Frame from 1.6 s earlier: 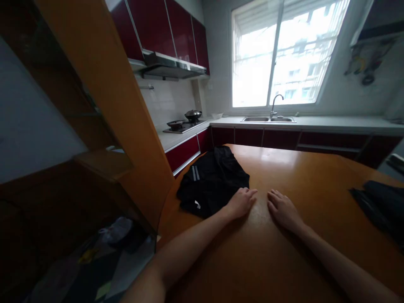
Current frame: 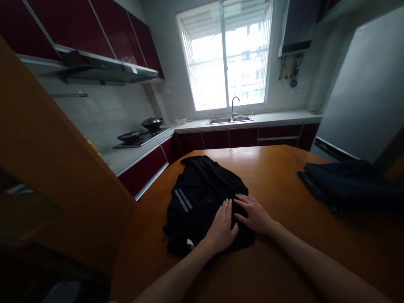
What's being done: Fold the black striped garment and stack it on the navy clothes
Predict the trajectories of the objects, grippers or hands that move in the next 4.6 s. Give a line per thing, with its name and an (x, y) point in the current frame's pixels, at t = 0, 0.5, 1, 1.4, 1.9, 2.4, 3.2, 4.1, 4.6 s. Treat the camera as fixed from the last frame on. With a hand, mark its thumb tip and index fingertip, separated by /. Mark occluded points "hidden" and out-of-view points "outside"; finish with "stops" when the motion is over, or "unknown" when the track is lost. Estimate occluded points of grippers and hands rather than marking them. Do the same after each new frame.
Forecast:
black shirt with striped sleeve: (207, 202) (212, 205) (213, 208) stops
left hand: (235, 225)/(232, 202) (202, 200)/(204, 194) (198, 203)/(193, 194) (193, 205)/(191, 192) (184, 196)/(185, 187) (188, 197)/(189, 189) (190, 198)/(190, 191) (159, 192)/(156, 185) (205, 204)/(207, 194)
right hand: (236, 214)/(233, 199) (246, 208)/(237, 202) (246, 207)/(238, 203) (247, 207)/(238, 203) (252, 198)/(245, 197) (245, 209)/(238, 206) (249, 208)/(236, 201) (266, 191)/(264, 189) (255, 196)/(250, 194)

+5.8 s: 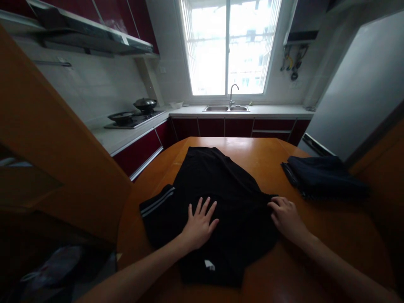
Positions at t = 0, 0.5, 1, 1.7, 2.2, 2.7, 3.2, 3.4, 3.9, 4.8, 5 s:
left hand: (217, 221)/(217, 203) (220, 181)/(219, 175) (208, 173)/(212, 167) (215, 177)/(219, 169) (214, 176)/(216, 168) (216, 176)/(215, 169) (216, 176)/(218, 173) (216, 176)/(218, 173) (216, 176)/(218, 174) (217, 177)/(219, 174) (223, 186)/(225, 181)
right hand: (276, 212)/(267, 206) (238, 166)/(239, 165) (218, 179)/(215, 180) (214, 159)/(216, 163) (221, 150)/(216, 156) (231, 141)/(229, 144) (237, 153)/(237, 150) (238, 155)/(240, 152) (248, 154)/(248, 153) (280, 213)/(281, 200) (297, 219)/(292, 212)

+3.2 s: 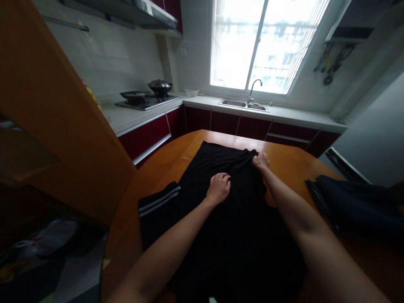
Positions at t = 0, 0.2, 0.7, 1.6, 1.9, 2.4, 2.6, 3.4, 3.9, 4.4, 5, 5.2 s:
black shirt with striped sleeve: (225, 217) (224, 216) (221, 217) (223, 217) (226, 219) (245, 237) (240, 231) (235, 215) (238, 216) (241, 220) stops
left hand: (229, 181)/(231, 178) (229, 181)/(231, 178) (229, 181)/(231, 178) (230, 182)/(232, 179) (237, 196)/(239, 189) (225, 194)/(228, 186) (209, 160)/(209, 156) (215, 147)/(214, 147) (214, 146)/(212, 146) (241, 159)/(239, 153) (245, 183)/(245, 173) (233, 196)/(237, 185)
right hand: (254, 157)/(254, 153) (254, 159)/(257, 156) (266, 161)/(267, 159) (305, 245)/(307, 228) (330, 260)/(322, 247) (358, 271)/(349, 263) (307, 203)/(302, 201) (274, 161)/(276, 161) (280, 156)/(281, 156) (252, 160)/(253, 155) (251, 181)/(252, 171) (267, 199)/(265, 187)

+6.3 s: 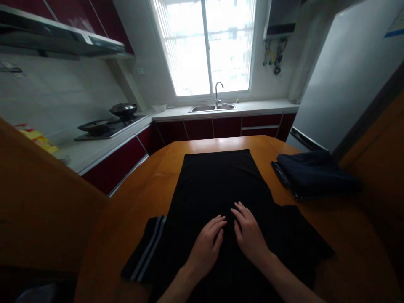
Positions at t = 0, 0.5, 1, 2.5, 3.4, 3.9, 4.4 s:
left hand: (221, 230)/(229, 222) (222, 233)/(229, 225) (223, 233)/(230, 226) (233, 251)/(239, 244) (230, 249)/(237, 230) (231, 249)/(236, 230) (230, 246)/(236, 231)
right hand: (237, 221)/(229, 209) (239, 221)/(229, 210) (238, 219)/(229, 210) (240, 175)/(247, 168) (231, 159)/(235, 150) (240, 155)/(247, 151) (230, 194)/(230, 182)

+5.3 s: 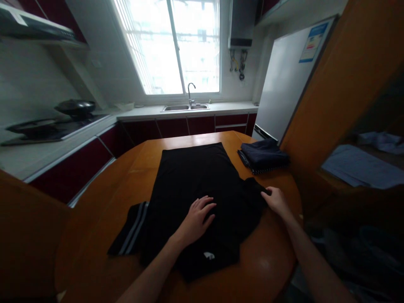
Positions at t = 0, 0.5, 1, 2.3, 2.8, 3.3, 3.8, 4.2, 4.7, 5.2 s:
black shirt with striped sleeve: (199, 199) (201, 199) (204, 205) (206, 207) (210, 209) (208, 207) stops
left hand: (213, 217)/(217, 206) (242, 261)/(242, 240) (248, 274)/(247, 257) (142, 223)/(134, 213) (126, 248)/(115, 251) (151, 214)/(151, 216) (160, 201)/(157, 203) (163, 204)/(165, 199) (159, 260)/(167, 236) (183, 196)/(183, 186)
right hand: (263, 192)/(264, 193) (270, 188)/(270, 188) (276, 193)/(275, 191) (233, 194)/(228, 190) (185, 223)/(181, 212) (186, 215)/(183, 206) (186, 210)/(182, 209) (187, 216)/(181, 212) stops

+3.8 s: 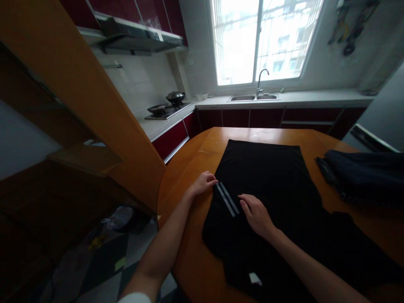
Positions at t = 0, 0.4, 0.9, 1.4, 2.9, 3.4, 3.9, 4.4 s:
left hand: (219, 180)/(216, 181) (221, 184)/(223, 180) (214, 229)/(222, 214) (239, 184)/(240, 175) (223, 182)/(223, 171) (224, 176)/(228, 174) (230, 179)/(236, 178) (221, 174)/(227, 173)
right hand: (242, 200)/(238, 197) (241, 205)/(236, 199) (239, 206)/(235, 198) (241, 205)/(235, 198) (212, 272)/(210, 230) (212, 284)/(203, 240) (219, 240)/(215, 219) (223, 240)/(215, 220)

